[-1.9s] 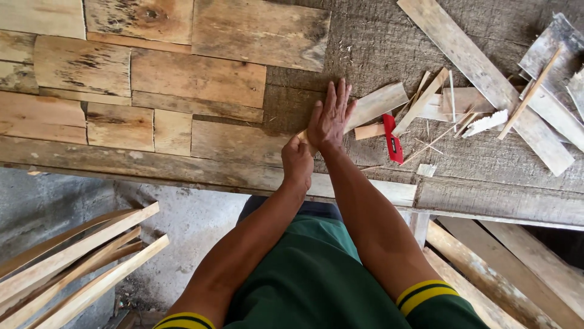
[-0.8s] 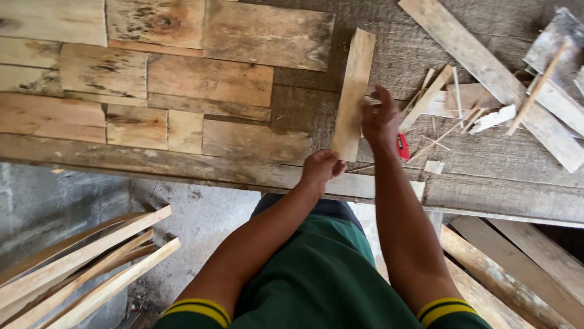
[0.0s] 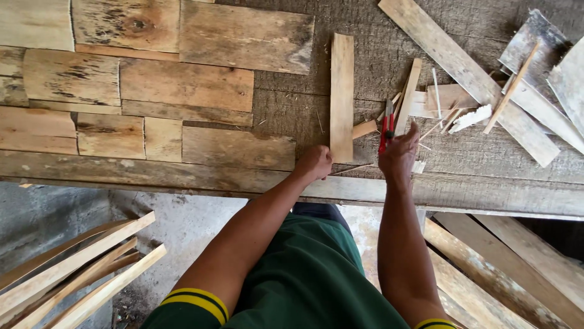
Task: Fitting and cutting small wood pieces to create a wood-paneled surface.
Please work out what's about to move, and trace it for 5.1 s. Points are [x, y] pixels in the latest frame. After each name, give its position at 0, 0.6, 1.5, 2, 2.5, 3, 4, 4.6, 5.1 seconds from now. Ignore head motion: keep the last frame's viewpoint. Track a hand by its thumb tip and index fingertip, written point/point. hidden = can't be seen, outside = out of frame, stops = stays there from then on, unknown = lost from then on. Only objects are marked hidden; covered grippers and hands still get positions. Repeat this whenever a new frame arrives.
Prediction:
red utility knife: [387, 128] [393, 126] [342, 71] [343, 79] [344, 85] [343, 92] [342, 110] [343, 128] [343, 142]
left hand: [331, 157]/[332, 162] [331, 160]/[335, 117] stops
right hand: [391, 140]/[412, 123] [388, 140]/[394, 134] [348, 93]/[348, 63] [331, 109]/[349, 75] [339, 114]/[350, 83] [339, 121]/[349, 92] [345, 141]/[348, 111] [342, 159]/[348, 129] [343, 169]/[350, 143]

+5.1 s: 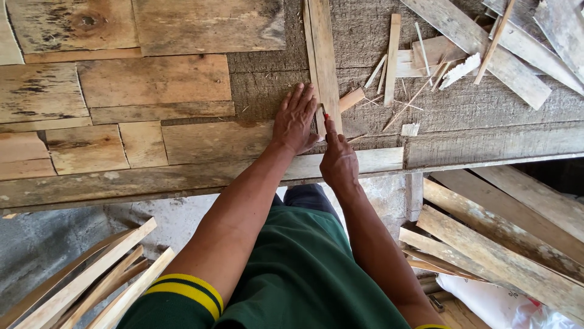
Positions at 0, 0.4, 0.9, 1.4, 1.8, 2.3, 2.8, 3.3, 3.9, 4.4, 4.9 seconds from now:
red utility knife: [327, 118] [327, 129] [327, 137] [327, 139] [330, 147] [356, 116] [382, 99] [382, 102] [342, 85] [222, 118] [211, 116]
wide pale wood slat: [323, 66] [322, 67] [321, 67] [320, 63] [320, 65] [345, 60] [357, 52] stops
left hand: [317, 138]/[315, 96] [316, 139]/[316, 92] [316, 138]/[321, 94] [319, 136]/[319, 92] [317, 137]/[320, 91] [321, 140]/[309, 81] [327, 110]/[308, 97] [317, 110]/[310, 104] [219, 124]/[209, 108] [192, 135]/[178, 114] [190, 134]/[176, 114]
right hand: [333, 145]/[334, 118] [335, 159]/[335, 128] [335, 169]/[335, 135] [335, 173]/[334, 141] [340, 178]/[337, 147] [359, 141]/[355, 114] [378, 132]/[382, 97] [380, 121]/[393, 93] [345, 91]/[342, 82] [235, 121]/[223, 111] [224, 118]/[214, 110]

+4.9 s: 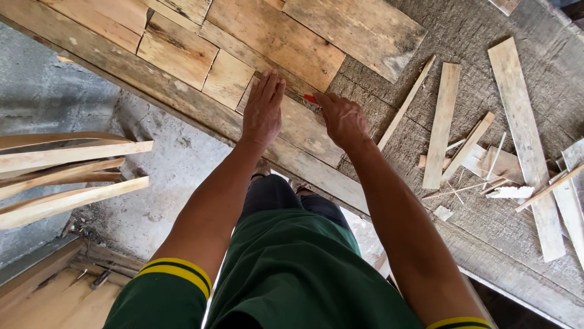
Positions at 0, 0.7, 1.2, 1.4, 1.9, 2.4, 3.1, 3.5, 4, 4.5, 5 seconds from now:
red utility knife: [311, 99] [312, 99] [312, 99] [312, 99] [318, 104] [327, 110] [337, 113] [300, 89] [384, 109] [461, 162] [420, 150]
right hand: [322, 109]/[317, 96] [332, 110]/[319, 96] [333, 108]/[318, 95] [336, 110]/[319, 99] [342, 113]/[324, 101] [351, 122]/[335, 108] [334, 122]/[339, 124] [303, 97]/[310, 100] [375, 117]/[381, 115] [447, 165]/[462, 169] [409, 152]/[422, 154]

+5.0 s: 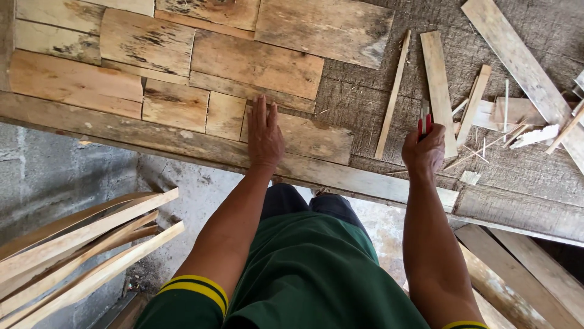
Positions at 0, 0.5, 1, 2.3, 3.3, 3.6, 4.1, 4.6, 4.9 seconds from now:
red utility knife: [424, 124] [394, 108] [406, 129] [360, 132] [351, 110] [351, 110] [350, 112] [381, 111] [375, 110]
long thin wood strip: [393, 94] [393, 94] [419, 101] [299, 115] [300, 108] [301, 108] [301, 108] [312, 110] [314, 108]
left hand: [275, 122]/[272, 100] [276, 123]/[273, 99] [280, 120]/[271, 103] [264, 112]/[260, 107] [300, 131]/[291, 99] [301, 130]/[292, 99] [301, 129]/[293, 99] [303, 128]/[296, 99] [305, 128]/[299, 99]
right hand: [414, 130]/[428, 128] [381, 119]/[397, 122] [388, 122]/[388, 123] [357, 131]/[360, 134] [347, 114]/[353, 120] [347, 113]/[353, 120] [345, 113]/[352, 119] [375, 115]/[380, 120] [359, 117]/[369, 125]

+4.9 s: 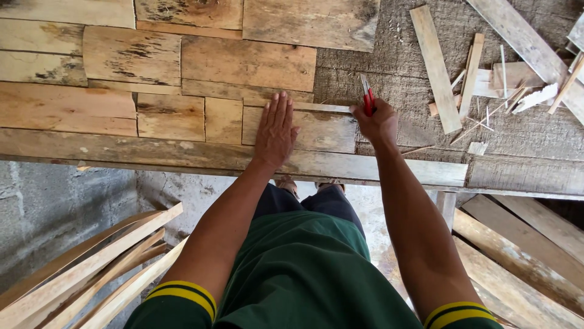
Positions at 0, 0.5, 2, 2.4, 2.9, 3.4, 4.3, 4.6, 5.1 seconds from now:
red utility knife: [368, 100] [359, 103] [363, 120] [362, 116] [362, 117] [361, 117] [359, 118] [373, 119] [365, 120]
left hand: [299, 126]/[290, 98] [302, 125]/[294, 97] [340, 129]/[352, 104] [340, 128]/[352, 103] [339, 128]/[353, 102] [345, 127]/[353, 101] [343, 124]/[351, 101] stops
right hand: [353, 109]/[364, 115] [350, 111]/[359, 110] [356, 141]/[371, 119] [355, 141]/[368, 117] [355, 142]/[369, 117] [352, 140]/[366, 116] [352, 144]/[365, 116] [362, 139]/[378, 115] [356, 144]/[371, 119]

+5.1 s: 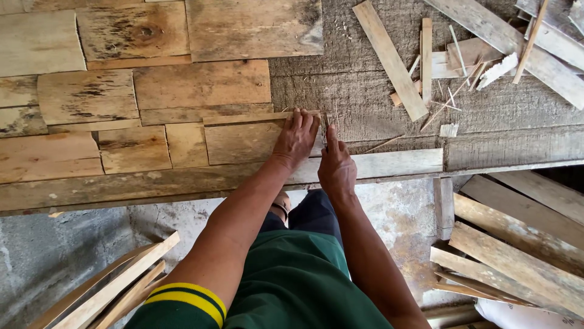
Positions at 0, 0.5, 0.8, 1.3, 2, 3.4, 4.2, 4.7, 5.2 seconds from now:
red utility knife: [328, 128] [325, 125] [325, 128] [327, 127] [325, 124] [324, 125] [343, 126] [321, 102] [413, 66]
long thin wood strip: [266, 117] [265, 116] [265, 117] [266, 121] [266, 117] [263, 119] [257, 124] [253, 125] [246, 124]
left hand: [308, 133]/[313, 113] [309, 132]/[312, 113] [309, 133]/[312, 114] [308, 137]/[315, 115] [311, 134]/[312, 114] [305, 134]/[311, 113] [305, 137]/[307, 118] [296, 139]/[299, 124] [291, 142]/[289, 137]
right hand: [324, 152]/[333, 126] [330, 159]/[330, 126] [327, 161]/[330, 129] [323, 151]/[334, 125] [330, 156]/[330, 121] [323, 150]/[330, 124] [336, 145]/[332, 124] [326, 118]/[310, 108] [408, 92]/[402, 85]

